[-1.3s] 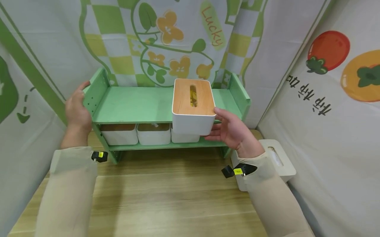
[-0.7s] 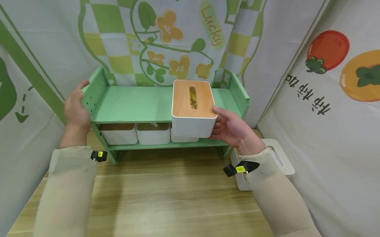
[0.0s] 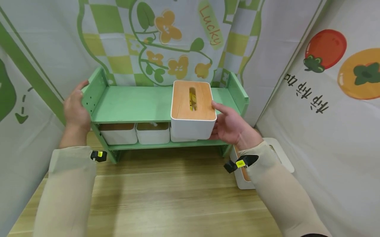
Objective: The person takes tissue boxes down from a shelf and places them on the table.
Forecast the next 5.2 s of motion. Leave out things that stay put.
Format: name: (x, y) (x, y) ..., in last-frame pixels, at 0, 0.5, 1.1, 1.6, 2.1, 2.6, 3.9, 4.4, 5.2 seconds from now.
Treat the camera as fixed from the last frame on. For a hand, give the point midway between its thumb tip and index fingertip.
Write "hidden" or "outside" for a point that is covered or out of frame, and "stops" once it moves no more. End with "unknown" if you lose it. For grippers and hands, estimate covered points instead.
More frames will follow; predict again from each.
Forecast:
white tissue box with wooden lid, yellow pack inside: (193, 110) (195, 113) (200, 118) (204, 137) (204, 157) (206, 171) (208, 179) (211, 178) (214, 173)
right hand: (201, 111) (200, 111) (207, 116) (210, 136) (211, 158) (211, 173) (211, 179) (216, 173) (199, 185)

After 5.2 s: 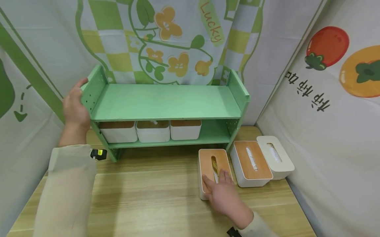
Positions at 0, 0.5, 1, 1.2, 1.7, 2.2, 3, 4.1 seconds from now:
white tissue box with wooden lid, yellow pack inside: (214, 171) (219, 169) (224, 168) stops
right hand: (199, 183) (204, 183) (207, 179) (207, 179) (209, 179) (212, 176) (240, 104) (237, 87)

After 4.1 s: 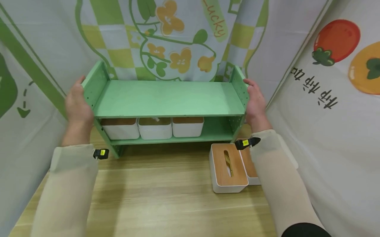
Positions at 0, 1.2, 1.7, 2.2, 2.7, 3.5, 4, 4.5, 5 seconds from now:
white tissue box with wooden lid, pale pack inside: (188, 126) (188, 126) (188, 125) (189, 126) (189, 127) (190, 131) (190, 133) stops
left hand: (77, 81) (180, 136) (195, 127) (197, 127) (199, 127) (201, 131) (177, 129) (167, 134) (168, 137)

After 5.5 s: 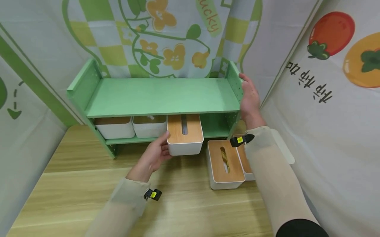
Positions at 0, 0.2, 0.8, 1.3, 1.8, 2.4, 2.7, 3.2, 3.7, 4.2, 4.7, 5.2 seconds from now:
white tissue box with wooden lid, pale pack inside: (185, 134) (185, 133) (187, 136) (186, 140) (181, 155) (172, 168) (169, 170) (169, 170) (174, 170) (185, 167) (193, 166) (196, 165)
left hand: (165, 134) (168, 131) (171, 135) (171, 141) (165, 157) (158, 169) (155, 170) (155, 170) (160, 170) (170, 166) (178, 167) (181, 166)

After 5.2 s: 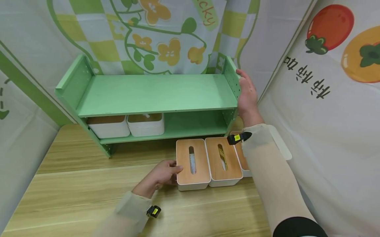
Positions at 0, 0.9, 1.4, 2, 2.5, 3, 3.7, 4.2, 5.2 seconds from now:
left hand: (178, 165) (178, 165) (175, 162) (160, 133) (152, 129) (152, 131) (154, 127) (157, 126) (160, 127)

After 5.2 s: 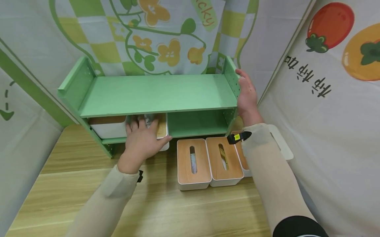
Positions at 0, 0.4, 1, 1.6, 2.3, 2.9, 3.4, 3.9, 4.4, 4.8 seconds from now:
white tissue box with bamboo lid and protruding tissue: (149, 132) (150, 133) (149, 133) (150, 134) (150, 137) (148, 144) (149, 154) (142, 165) (127, 175) (128, 175)
left hand: (161, 127) (160, 129) (132, 128) (133, 138) (134, 138) (130, 147) (129, 155) (122, 166) (109, 175) (105, 175)

